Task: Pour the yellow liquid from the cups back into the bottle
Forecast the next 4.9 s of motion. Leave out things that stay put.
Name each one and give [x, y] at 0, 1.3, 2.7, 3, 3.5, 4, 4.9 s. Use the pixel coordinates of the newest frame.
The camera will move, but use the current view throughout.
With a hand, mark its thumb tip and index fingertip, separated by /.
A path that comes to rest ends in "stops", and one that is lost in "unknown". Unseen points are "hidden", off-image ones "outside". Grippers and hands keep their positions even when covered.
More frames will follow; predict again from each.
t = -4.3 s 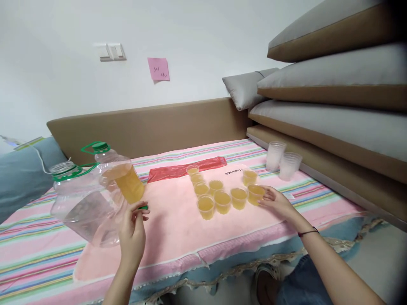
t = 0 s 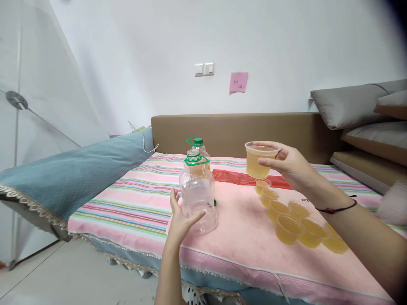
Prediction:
large clear uncapped bottle with green handle: [198, 197] [201, 198] [207, 197] stops
clear plastic cup: [260, 160] [255, 163] [222, 158] [222, 157] [223, 156] [223, 155] [223, 153]
left hand: [203, 209]/[174, 188] [201, 212]/[187, 188] [203, 212]/[197, 190] stops
right hand: [254, 160]/[252, 145] [250, 164]/[248, 149] [217, 160]/[216, 147] [217, 160]/[216, 146] stops

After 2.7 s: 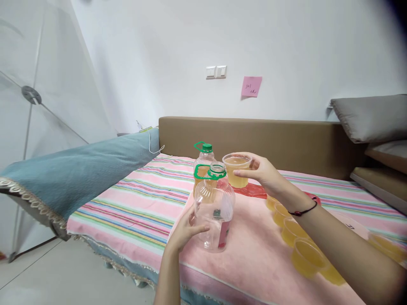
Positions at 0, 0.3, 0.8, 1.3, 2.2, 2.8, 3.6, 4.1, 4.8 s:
clear plastic cup: [237, 170] [237, 169] [239, 168] [239, 167] [239, 164] [240, 163] [239, 161] [238, 158] [237, 156]

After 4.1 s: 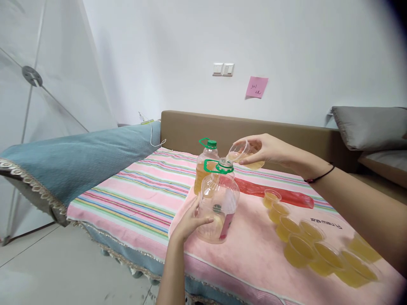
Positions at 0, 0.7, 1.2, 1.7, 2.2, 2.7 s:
clear plastic cup: [246, 154] [245, 152] [243, 151] [238, 149] [230, 150] [229, 151]
right hand: [239, 163]/[232, 150] [238, 162]/[231, 150] [238, 162]/[229, 150] [235, 162]/[227, 149] [230, 157]/[215, 152] [233, 152]/[213, 162]

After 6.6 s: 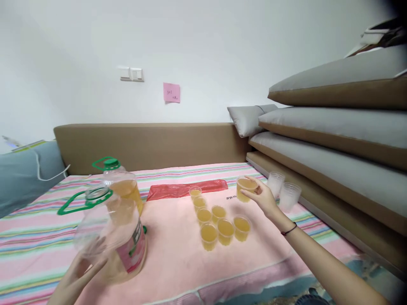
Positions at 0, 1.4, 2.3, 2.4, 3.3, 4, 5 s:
large clear uncapped bottle with green handle: [113, 238] [110, 250] [104, 253] [106, 253] [111, 250] stops
clear plastic cup: [245, 189] [78, 211] [79, 214] [80, 213] [81, 210] [75, 208] [69, 204]
left hand: [108, 253]/[103, 233] [65, 273]/[92, 254] [77, 269]/[91, 256] [81, 268]/[92, 256] [87, 267]/[93, 256] stops
right hand: [241, 190]/[243, 176] [99, 202]/[116, 181] [101, 207]/[113, 184] [101, 207]/[113, 184] [101, 205]/[113, 183] [102, 205]/[107, 184] [96, 206]/[105, 184]

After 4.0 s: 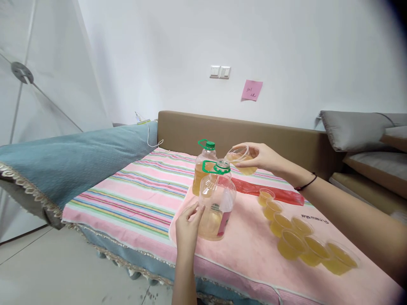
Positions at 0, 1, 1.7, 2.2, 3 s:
clear plastic cup: [242, 159] [241, 155] [239, 152] [234, 150] [228, 151]
right hand: [235, 166]/[232, 151] [234, 165]/[228, 152] [233, 164]/[227, 151] [231, 163]/[224, 150] [230, 152]/[214, 159]

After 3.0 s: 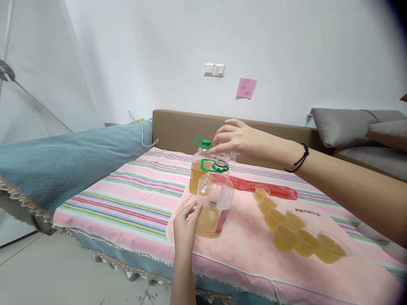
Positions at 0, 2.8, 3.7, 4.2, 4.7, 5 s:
large clear uncapped bottle with green handle: [214, 201] [191, 189] stops
right hand: [225, 150]/[210, 157] outside outside outside outside [346, 253]/[341, 232]

